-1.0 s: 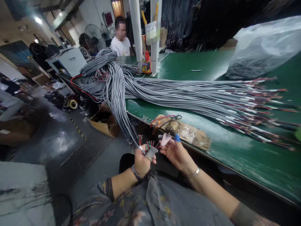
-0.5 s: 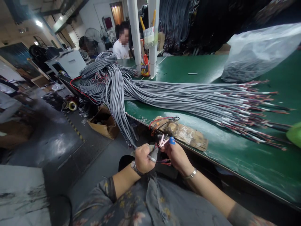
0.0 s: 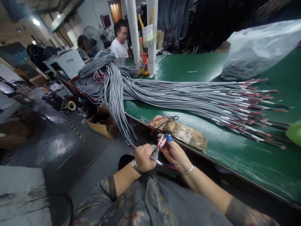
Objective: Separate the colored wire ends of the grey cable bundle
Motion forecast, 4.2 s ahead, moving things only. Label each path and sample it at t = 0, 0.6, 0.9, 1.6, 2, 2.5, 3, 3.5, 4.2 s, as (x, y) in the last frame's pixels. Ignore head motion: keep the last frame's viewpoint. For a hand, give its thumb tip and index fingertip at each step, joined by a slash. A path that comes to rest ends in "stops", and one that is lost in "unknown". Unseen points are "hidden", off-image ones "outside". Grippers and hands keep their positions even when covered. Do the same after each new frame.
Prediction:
grey cable with colored wire ends: (155, 161) (138, 151) (136, 149) (156, 163) (152, 160) (151, 161) (147, 158) stops
left hand: (155, 150)/(157, 150) (149, 147)/(149, 152) (148, 146)/(149, 152) (156, 167)/(159, 165) (160, 156)/(158, 163) (165, 162)/(158, 166) (157, 154)/(154, 159) (160, 158)/(155, 160) (158, 155)/(154, 160)
right hand: (164, 135)/(161, 136) (170, 139)/(162, 142) (167, 142)/(161, 145) (159, 162)/(159, 160) (161, 153)/(162, 156) (155, 156)/(160, 157) (157, 154)/(160, 157) (155, 155)/(159, 157) (156, 153)/(160, 155)

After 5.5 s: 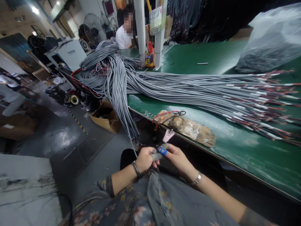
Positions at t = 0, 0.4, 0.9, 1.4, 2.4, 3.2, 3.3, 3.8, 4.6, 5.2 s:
grey cable with colored wire ends: (152, 154) (153, 155) (151, 153) (152, 151) (155, 148) (155, 148) (155, 149) (155, 151) (155, 148) (156, 155)
left hand: (166, 153)/(159, 159) (165, 153)/(159, 159) (161, 151)/(156, 156) (162, 149)/(157, 154) (168, 150)/(162, 153) (166, 146)/(160, 150) (166, 146)/(161, 150) (166, 149)/(160, 154) (165, 145)/(160, 151) (169, 157)/(163, 159)
right hand: (159, 149)/(160, 151) (159, 149)/(160, 150) (160, 149)/(161, 151) (173, 134)/(167, 141) (177, 129)/(164, 136) (173, 131)/(165, 138) (172, 132)/(165, 136) (172, 130)/(166, 135) (173, 129)/(164, 135) (160, 153)/(163, 154)

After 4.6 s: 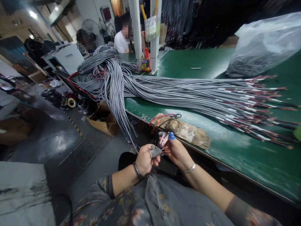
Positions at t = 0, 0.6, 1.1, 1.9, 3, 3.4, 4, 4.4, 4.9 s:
grey cable with colored wire ends: (152, 151) (153, 159) (153, 157) (153, 157) (152, 154) (153, 152) (151, 152) (152, 151) (150, 153)
left hand: (162, 148)/(157, 154) (166, 160)/(160, 162) (166, 156)/(160, 160) (165, 156)/(158, 162) (163, 150)/(159, 156) (163, 149)/(160, 154) (160, 147)/(157, 153) (162, 147)/(158, 154) (159, 149)/(155, 155)
right hand: (169, 132)/(161, 138) (157, 157)/(160, 157) (163, 153)/(163, 155) (159, 152)/(158, 153) (170, 135)/(162, 141) (168, 134)/(162, 140) (166, 135)/(163, 141) (170, 133)/(158, 140) (173, 133)/(160, 139)

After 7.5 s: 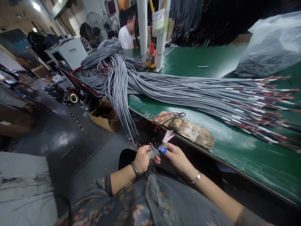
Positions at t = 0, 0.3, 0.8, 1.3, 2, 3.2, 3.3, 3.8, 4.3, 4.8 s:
grey cable with colored wire ends: (151, 151) (151, 151) (152, 152) (151, 149) (156, 147) (155, 148) (155, 148) (156, 148) (154, 149) (153, 146)
left hand: (160, 148)/(157, 154) (160, 147)/(156, 153) (162, 150)/(157, 154) (159, 146)/(156, 151) (166, 145)/(162, 150) (164, 145)/(161, 151) (165, 146)/(162, 151) (165, 145)/(161, 151) (162, 146)/(159, 151) (161, 142)/(158, 148)
right hand: (160, 148)/(161, 152) (160, 147)/(161, 151) (156, 146)/(160, 150) (173, 138)/(168, 143) (172, 130)/(164, 135) (170, 134)/(165, 138) (170, 133)/(167, 140) (172, 131)/(164, 134) (171, 133)/(164, 136) (171, 132)/(166, 138)

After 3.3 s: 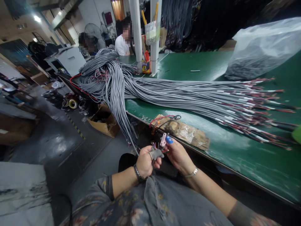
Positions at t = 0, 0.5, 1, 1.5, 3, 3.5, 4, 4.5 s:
left hand: (162, 149)/(160, 155) (162, 148)/(159, 154) (160, 149)/(157, 154) (158, 146)/(156, 151) (165, 158)/(160, 161) (157, 149)/(155, 155) (162, 149)/(160, 154) (164, 150)/(163, 155)
right hand: (167, 136)/(164, 143) (168, 134)/(161, 137) (167, 136)/(162, 140) (167, 135)/(163, 141) (156, 151)/(158, 154) (159, 152)/(160, 153) (168, 136)/(162, 142) (169, 134)/(163, 141)

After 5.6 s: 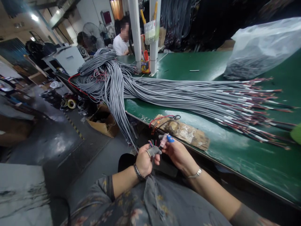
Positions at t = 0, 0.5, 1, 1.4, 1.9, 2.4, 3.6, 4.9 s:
grey cable with colored wire ends: (151, 149) (152, 150) (153, 152) (152, 153) (151, 152) (153, 153) (142, 130) (163, 103)
left hand: (158, 146)/(156, 151) (159, 146)/(158, 151) (160, 148)/(159, 154) (160, 149)/(158, 155) (157, 149)/(157, 154) (158, 151)/(156, 157) (143, 130)/(147, 130) (173, 110)/(175, 103)
right hand: (167, 136)/(163, 140) (170, 135)/(159, 138) (168, 135)/(159, 139) (174, 136)/(161, 140) (168, 137)/(162, 140) (168, 134)/(162, 137) unknown

